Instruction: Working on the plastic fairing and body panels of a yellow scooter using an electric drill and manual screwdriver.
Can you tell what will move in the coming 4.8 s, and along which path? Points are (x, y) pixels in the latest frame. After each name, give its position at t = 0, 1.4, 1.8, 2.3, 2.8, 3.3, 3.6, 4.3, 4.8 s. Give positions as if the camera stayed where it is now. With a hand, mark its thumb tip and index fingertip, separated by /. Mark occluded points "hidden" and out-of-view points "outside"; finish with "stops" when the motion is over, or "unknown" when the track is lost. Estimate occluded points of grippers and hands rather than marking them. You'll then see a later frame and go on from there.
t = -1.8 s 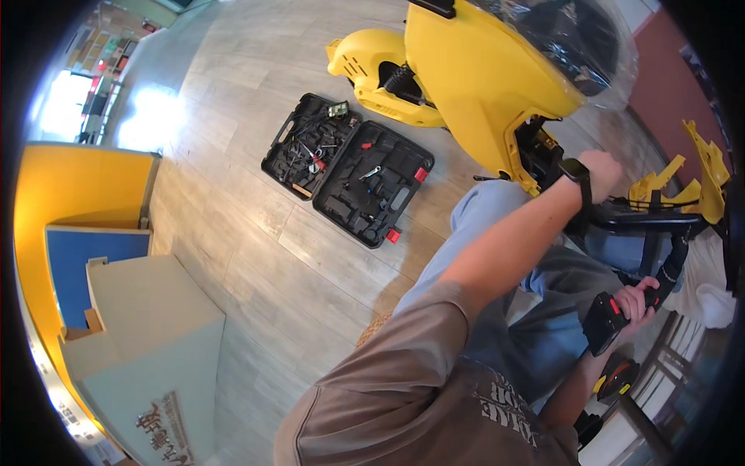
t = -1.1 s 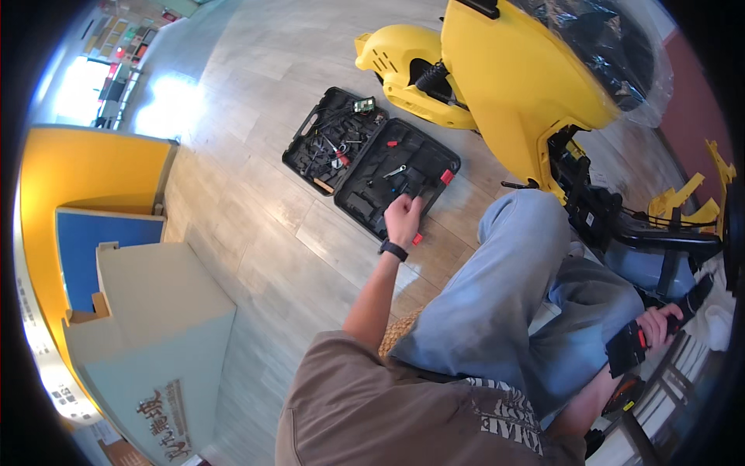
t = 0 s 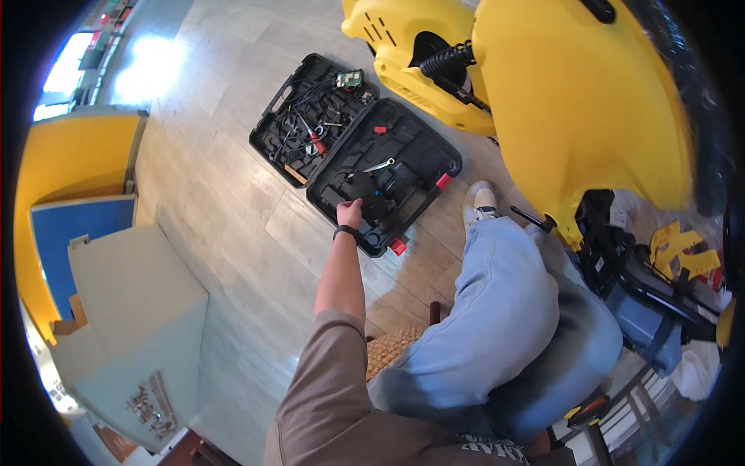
black oval instrument panel: (368, 196) (352, 458) (315, 356) (588, 203) (530, 189) (539, 217) (619, 277) (647, 322) (604, 297)
black-handled screwdriver: hidden hidden hidden hidden hidden hidden hidden (280, 161) (344, 200)
left hand: (360, 198)/(355, 205) (332, 244)/(330, 241) (379, 258)/(376, 240) (538, 338)/(529, 280) (380, 325)/(376, 326) (303, 233)/(300, 233) (290, 171)/(285, 167) (289, 166)/(286, 161) (346, 205)/(347, 201)

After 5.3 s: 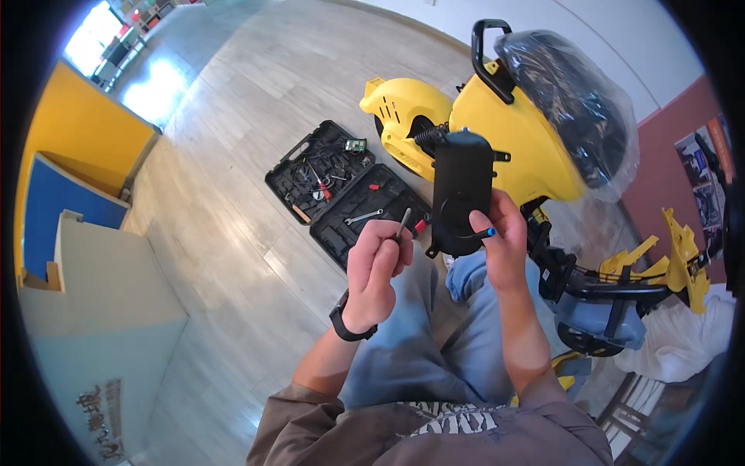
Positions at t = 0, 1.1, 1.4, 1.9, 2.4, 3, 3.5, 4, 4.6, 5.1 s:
black oval instrument panel: (462, 192) (539, 150) (512, 124) (479, 138) (477, 134) (450, 133) (428, 124) (428, 127) (471, 128) (465, 127)
black-handled screwdriver: (399, 233) (544, 158) (526, 142) (544, 174) (507, 177) (518, 157) (509, 153) (519, 148) (543, 159) (532, 160)
left hand: (389, 241)/(404, 237) (527, 158)/(535, 162) (511, 145)/(518, 148) (474, 136)/(457, 118) (473, 132)/(466, 116) (463, 132)/(456, 116) (431, 120)/(417, 116) (433, 121)/(417, 124) (487, 138)/(484, 126) (474, 129)/(471, 110)
right hand: (473, 213)/(472, 189) (565, 177)/(570, 163) (535, 144)/(530, 141) (544, 168)/(531, 164) (494, 175)/(506, 171) (509, 162)/(506, 152) (506, 155)/(514, 153) (518, 149)/(525, 147) (554, 165)/(562, 164) (533, 168)/(547, 166)

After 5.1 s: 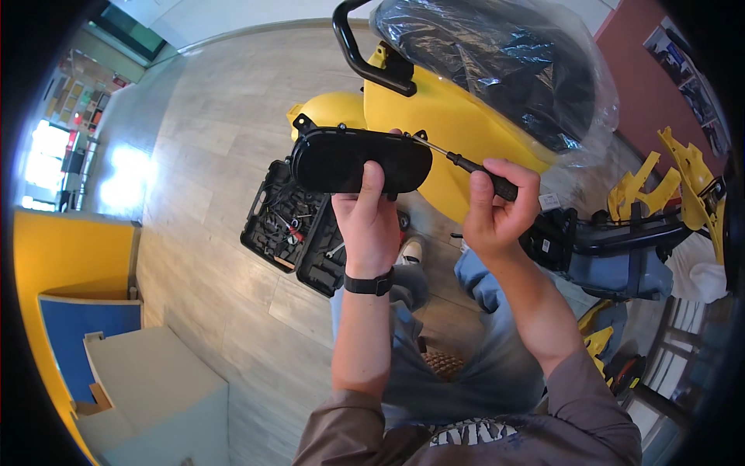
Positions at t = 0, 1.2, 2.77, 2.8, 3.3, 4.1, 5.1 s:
black-handled screwdriver: (464, 163) (467, 158) (457, 157) (457, 157) (452, 154) (449, 154) (445, 157)
left hand: (367, 162)/(365, 131) (384, 164)/(369, 134) unknown
right hand: (469, 173)/(488, 163) (472, 167)/(489, 157) (462, 165)/(477, 158) (462, 165)/(476, 158) (458, 157)/(469, 151) (462, 160)/(468, 138) (454, 169)/(467, 136)

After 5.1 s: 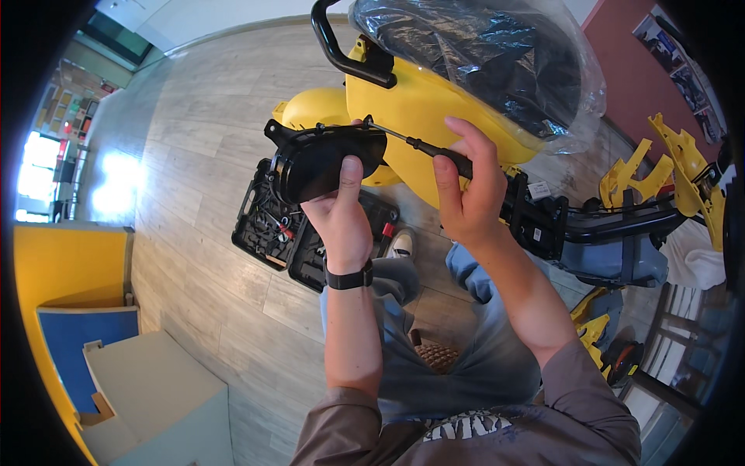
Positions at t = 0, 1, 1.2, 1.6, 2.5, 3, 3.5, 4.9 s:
black oval instrument panel: (328, 162) (331, 161) (327, 158) (328, 159) (330, 161) (324, 159) (337, 162) (356, 161)
black-handled screwdriver: (426, 148) (429, 147) (426, 144) (425, 146) (427, 148) (429, 145) (433, 144) (448, 149)
right hand: (436, 160)/(449, 126) (442, 156)/(447, 131) (441, 152)/(449, 123) (440, 155)/(452, 129) (438, 160)/(445, 137) (442, 158)/(458, 132) (444, 153)/(460, 133) (454, 142)/(478, 128)

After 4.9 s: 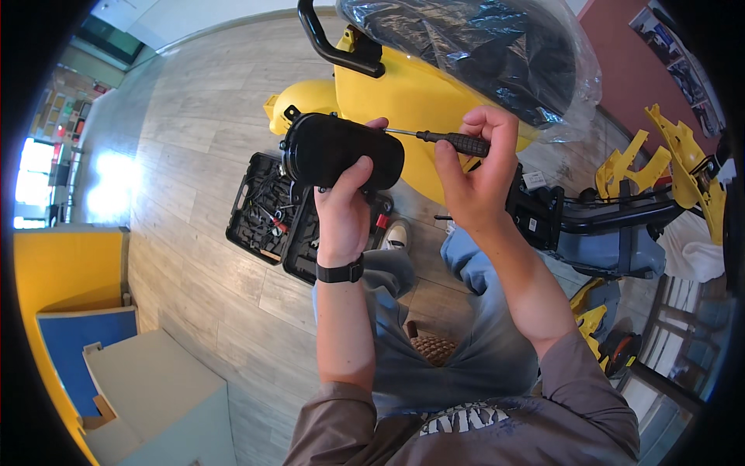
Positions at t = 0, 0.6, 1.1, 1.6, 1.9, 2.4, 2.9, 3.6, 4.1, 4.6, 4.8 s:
black oval instrument panel: (343, 153) (349, 154) (351, 163) (349, 172) (351, 172) (337, 154) (336, 153) (332, 153) stops
black-handled screwdriver: (438, 137) (446, 137) (440, 146) (430, 170) (428, 169) (461, 155) (444, 154) (438, 154) (433, 152) stops
left hand: (368, 159)/(358, 121) (348, 150)/(372, 122) (330, 153)/(365, 129) (321, 150)/(350, 134) (312, 145)/(347, 134) (316, 147)/(338, 123) (317, 147)/(335, 120) (313, 146)/(333, 120) (313, 146)/(332, 122) stops
right hand: (443, 131)/(468, 116) (446, 135)/(469, 121) (420, 142)/(425, 136) (403, 174)/(403, 164) (403, 174)/(403, 163) (465, 127)/(467, 132) (442, 143)/(454, 140) (426, 144)/(450, 140) (418, 142)/(440, 140) (421, 135)/(439, 128) (418, 138)/(440, 138)

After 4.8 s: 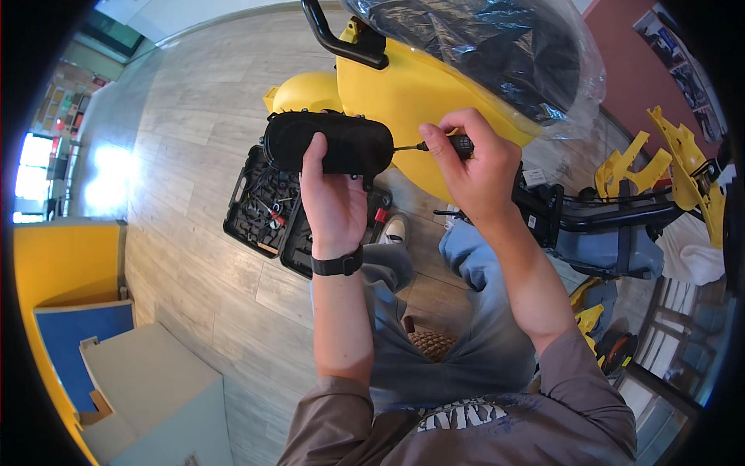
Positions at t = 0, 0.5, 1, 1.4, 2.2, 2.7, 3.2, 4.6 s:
left hand: (311, 138)/(332, 116) (312, 139)/(333, 115) (321, 138)/(340, 119) (328, 139)/(349, 123) (323, 138)/(348, 123) stops
right hand: (422, 130)/(445, 131) (424, 132)/(446, 144) (421, 130)/(441, 128) (413, 135)/(425, 129) (418, 138)/(433, 129) (413, 139)/(424, 133) (423, 144)/(425, 127) (428, 136)/(432, 120)

